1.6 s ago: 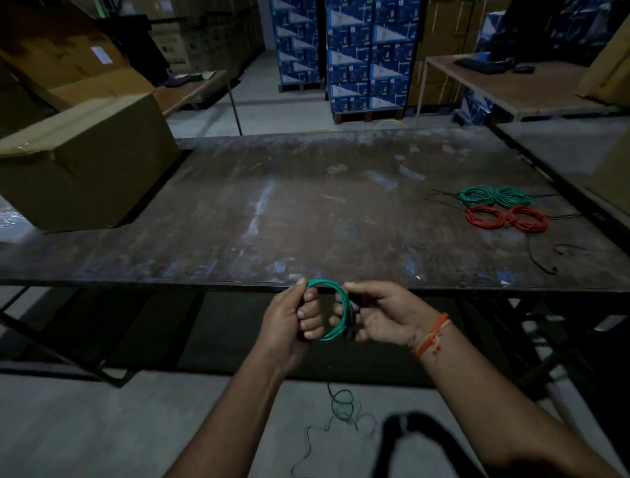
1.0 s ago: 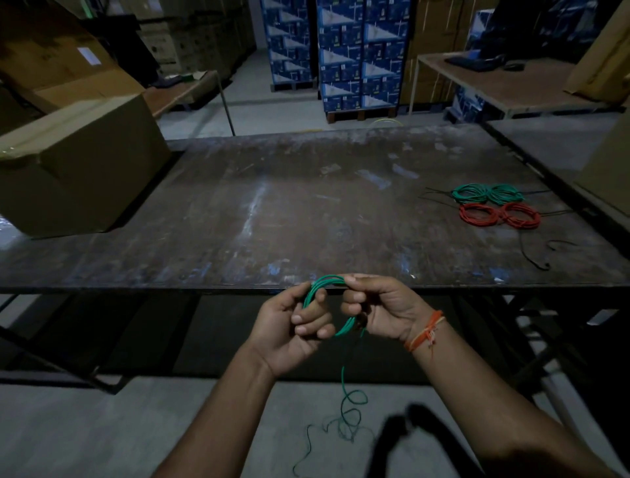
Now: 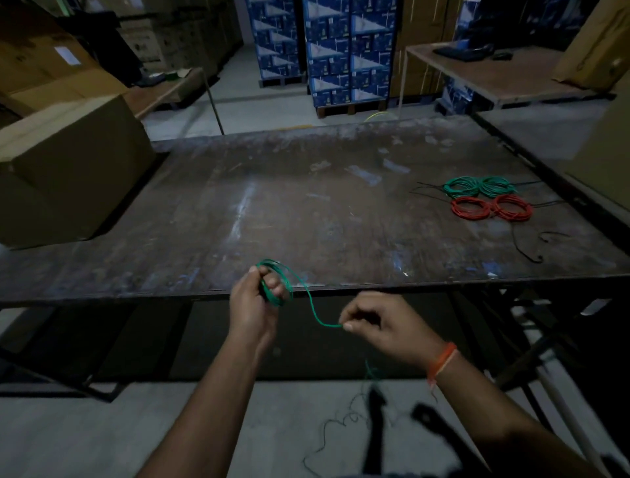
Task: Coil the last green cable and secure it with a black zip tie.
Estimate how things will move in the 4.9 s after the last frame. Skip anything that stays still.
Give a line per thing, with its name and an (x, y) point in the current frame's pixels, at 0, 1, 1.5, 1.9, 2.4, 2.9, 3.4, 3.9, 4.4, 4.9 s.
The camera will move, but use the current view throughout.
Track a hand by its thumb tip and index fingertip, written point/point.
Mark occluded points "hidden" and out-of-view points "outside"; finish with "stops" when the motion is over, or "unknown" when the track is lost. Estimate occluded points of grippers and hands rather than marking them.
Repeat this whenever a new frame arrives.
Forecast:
green cable: (276, 282) (262, 282) (300, 302) (323, 315) (329, 312) (333, 309) (274, 286) (304, 312) (315, 313) (328, 315)
left hand: (259, 267)/(266, 273) (241, 277)/(234, 282) (283, 279)/(297, 294) (306, 291)/(314, 309) (311, 288)/(316, 303) (319, 287)/(324, 302) (252, 271)/(248, 279) (293, 288)/(302, 306) (294, 289)/(300, 307) (315, 292)/(322, 311)
right hand: (346, 324)/(343, 325) (355, 329)/(355, 322) (314, 321)/(309, 317) (329, 284)/(321, 277) (332, 275)/(326, 288) (337, 273)/(336, 281) (349, 324)/(352, 323) (313, 308)/(303, 299) (318, 285)/(308, 296) (337, 269)/(340, 302)

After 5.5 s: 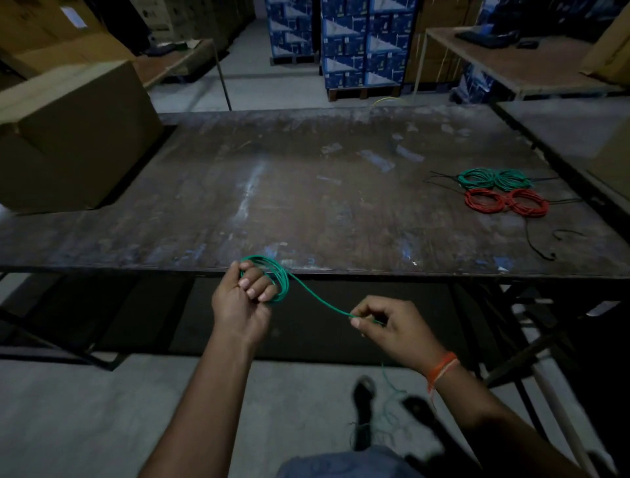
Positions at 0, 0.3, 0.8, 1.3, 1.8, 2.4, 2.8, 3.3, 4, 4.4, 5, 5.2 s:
green cable: (268, 278) (299, 295) (329, 306) (315, 295) (312, 304) (333, 307) (311, 286) (313, 298) (327, 296) (332, 305) (290, 295) (281, 290)
left hand: (243, 260)/(246, 267) (283, 271)/(298, 286) (313, 280)/(315, 296) (291, 273)/(289, 284) (305, 280)/(312, 301) (320, 285)/(328, 303) (290, 268)/(287, 278) (297, 273)/(310, 292) (315, 274)/(323, 288) (311, 282)/(315, 296) (266, 275)/(265, 287) (252, 272)/(261, 281)
right hand: (353, 322)/(354, 323) (315, 318)/(314, 315) (333, 269)/(326, 292) (338, 303)/(338, 302) (320, 292)/(313, 286) (342, 264)/(336, 290) (347, 273)/(349, 295) (319, 318)/(329, 324) (339, 268)/(335, 289) (347, 271)/(350, 286) (354, 333)/(354, 319) (355, 328)/(350, 326)

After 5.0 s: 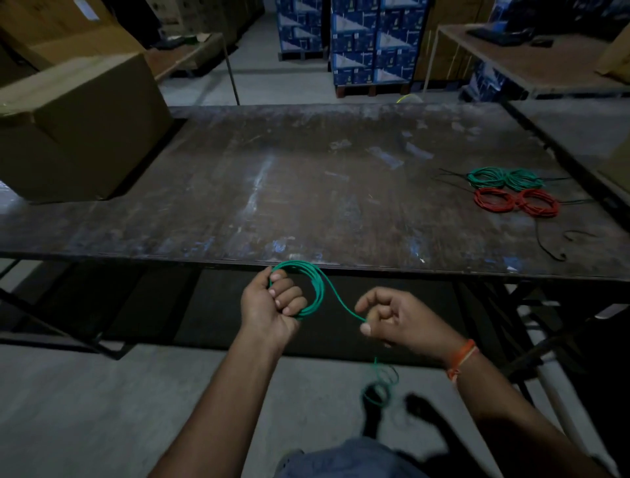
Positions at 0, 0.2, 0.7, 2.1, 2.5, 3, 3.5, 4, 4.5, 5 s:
green cable: (299, 288) (290, 283) (337, 302) (305, 296) (292, 296) (315, 301) (369, 275) (383, 266) (439, 295) (388, 284)
left hand: (276, 268)/(275, 279) (261, 264)/(270, 273) (324, 276)/(333, 297) (297, 271)/(292, 286) (283, 268)/(278, 285) (305, 272)/(300, 287) (351, 256)/(352, 262) (350, 248)/(362, 256) (411, 261)/(429, 291) (372, 256)/(381, 269)
right hand: (361, 327)/(362, 314) (362, 322)/(358, 320) (341, 277)/(339, 266) (329, 258)/(328, 296) (317, 258)/(314, 295) (336, 265)/(328, 296) (410, 298)/(415, 300) (477, 307)/(474, 306) (451, 268)/(444, 263) (424, 275)/(412, 263)

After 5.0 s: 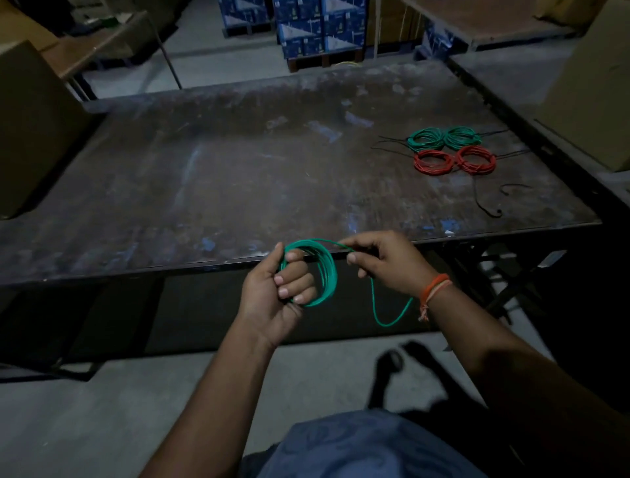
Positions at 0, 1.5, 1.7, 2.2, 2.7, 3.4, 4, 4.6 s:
green cable: (310, 271) (338, 187) (365, 175) (388, 165) (399, 162) (431, 172) (434, 183) (425, 179)
black zip tie: (476, 202) (476, 202) (476, 202) (476, 202) (476, 202) hidden hidden (465, 179)
left hand: (286, 244)/(291, 259) (317, 169)/(336, 186) (344, 156)/(347, 170) (383, 141)/(384, 154) (399, 137)/(396, 148) (428, 150)/(428, 154) (430, 160)/(429, 167) (417, 155)/(415, 165)
right hand: (351, 255)/(338, 244) (346, 165)/(347, 185) (374, 152)/(381, 170) (397, 147)/(399, 150) (408, 149)/(411, 150) (442, 161)/(447, 157) (457, 166)/(457, 176) (459, 174)/(461, 183)

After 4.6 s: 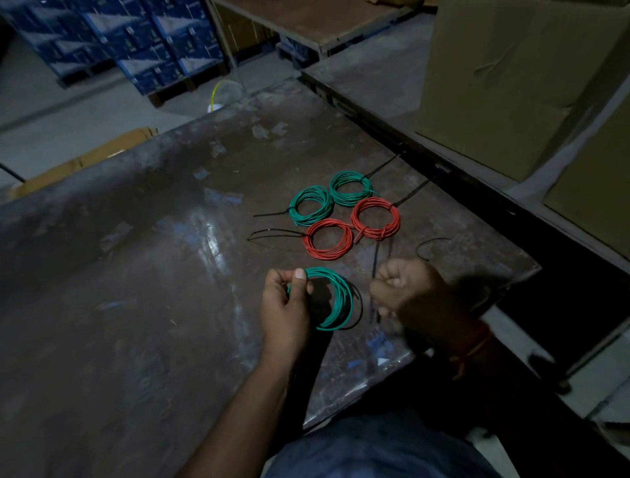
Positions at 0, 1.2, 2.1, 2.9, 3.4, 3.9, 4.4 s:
green cable: (325, 299) (329, 316) (333, 320) (334, 325) (335, 325) (340, 331) (339, 332)
black zip tie: (374, 277) (344, 275) (342, 281) (324, 279) (320, 282) (325, 283) (337, 279)
left hand: (301, 267)/(303, 283) (311, 286)/(318, 297) (316, 283)/(320, 307) (316, 288)/(318, 312) (316, 288)/(320, 311) (326, 286)/(328, 312) (327, 286)/(331, 311)
right hand: (364, 288)/(372, 294) (328, 291)/(327, 293) (340, 243)/(335, 225) (329, 284)/(332, 287) (333, 292)/(336, 291) (329, 283)/(336, 286) (322, 283)/(321, 283)

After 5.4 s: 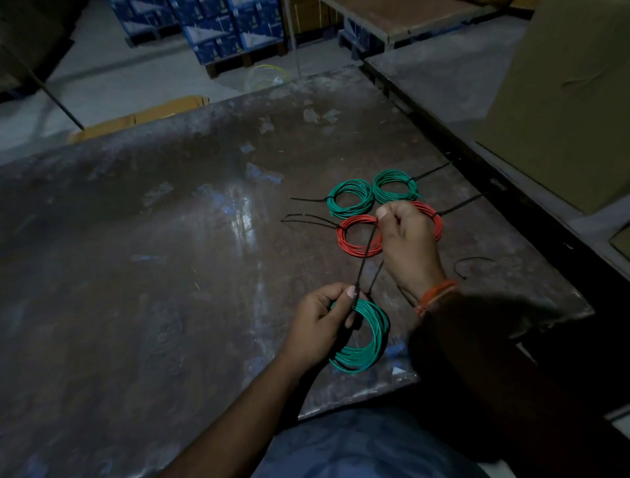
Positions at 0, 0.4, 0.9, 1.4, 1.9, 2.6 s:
green cable: (358, 336) (358, 334) (355, 315) (327, 292) (305, 256) (291, 232)
black zip tie: (364, 258) (361, 271) (352, 257) (297, 259) (231, 241) (225, 230)
left hand: (354, 285)/(361, 307) (350, 285)/(365, 296) (355, 276)/(363, 293) (319, 263)/(330, 266) (274, 241)/(294, 244) (272, 229)/(272, 246)
right hand: (381, 206)/(376, 219) (384, 214)/(379, 217) (365, 189)/(360, 200) (305, 259)/(304, 255) (322, 260)/(321, 237) (306, 214)/(310, 212)

